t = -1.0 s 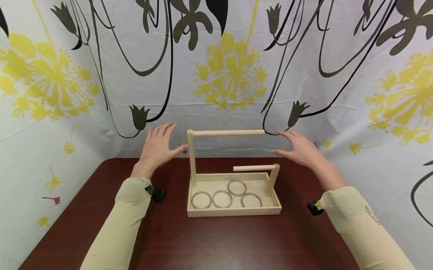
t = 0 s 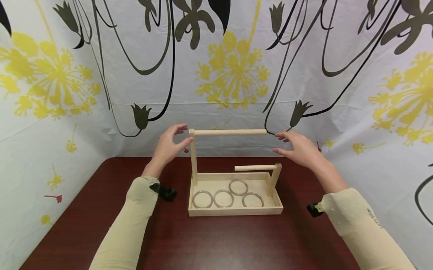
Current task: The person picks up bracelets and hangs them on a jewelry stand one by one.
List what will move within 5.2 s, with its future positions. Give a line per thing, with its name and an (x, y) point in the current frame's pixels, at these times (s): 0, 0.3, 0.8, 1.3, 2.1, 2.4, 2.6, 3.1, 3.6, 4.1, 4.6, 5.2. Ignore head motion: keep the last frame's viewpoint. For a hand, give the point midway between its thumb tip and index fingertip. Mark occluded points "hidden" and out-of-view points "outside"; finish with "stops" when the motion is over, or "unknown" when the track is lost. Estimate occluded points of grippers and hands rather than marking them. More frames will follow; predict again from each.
right hand: (279, 143) (278, 143) (275, 143) (270, 144) (251, 155) (242, 159) (238, 161) (228, 166) (219, 174) (211, 186) (208, 187) (204, 197)

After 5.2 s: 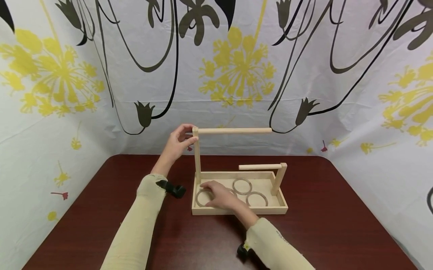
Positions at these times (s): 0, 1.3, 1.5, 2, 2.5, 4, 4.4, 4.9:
translucent pale pink bracelet: (205, 198) (202, 184) (202, 181) (205, 171) (216, 160) (247, 146) (257, 140) (267, 135)
right hand: (207, 197) (203, 182) (202, 179) (206, 170) (218, 159) (251, 143) (262, 137) (272, 133)

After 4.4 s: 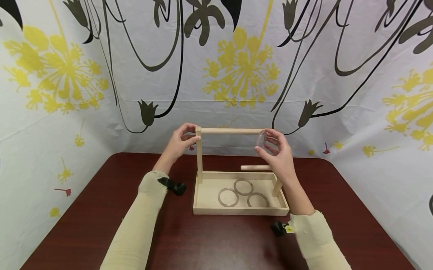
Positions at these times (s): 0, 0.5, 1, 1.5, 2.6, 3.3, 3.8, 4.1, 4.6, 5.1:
translucent pale pink bracelet: (261, 141) (271, 136) (275, 133) (275, 133) (266, 132) (260, 133) (256, 134) (252, 134) (248, 135) (247, 137)
right hand: (266, 138) (275, 134) (279, 131) (279, 130) (273, 132) (265, 134) (261, 136) (258, 136) (254, 136) (252, 137)

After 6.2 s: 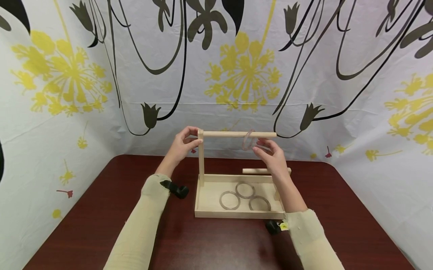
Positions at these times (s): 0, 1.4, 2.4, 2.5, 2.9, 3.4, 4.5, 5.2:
translucent pale pink bracelet: (229, 200) (229, 200) (229, 200) (229, 200) (229, 200) (229, 200) (221, 199) (217, 191)
right hand: (260, 142) (253, 156) (233, 175) (231, 178) (229, 187) (234, 189) (223, 198) (220, 188)

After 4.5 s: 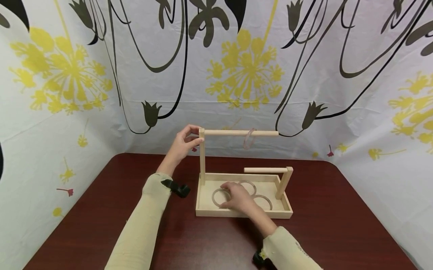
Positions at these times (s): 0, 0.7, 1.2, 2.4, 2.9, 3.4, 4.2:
translucent pale pink bracelet: (222, 198) (219, 190) (216, 186) (234, 167) (250, 153) (265, 139) (275, 130)
right hand: (224, 197) (221, 187) (218, 184) (236, 166) (254, 151) (268, 138) (278, 129)

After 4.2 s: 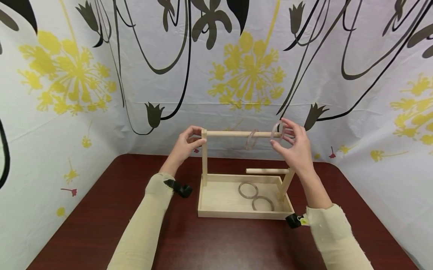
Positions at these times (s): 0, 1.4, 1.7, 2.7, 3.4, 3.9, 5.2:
translucent pale pink bracelet: (277, 131) (268, 138) (265, 140) stops
right hand: (280, 130) (276, 135) (275, 136) (275, 138) (282, 140) (286, 145) (286, 164)

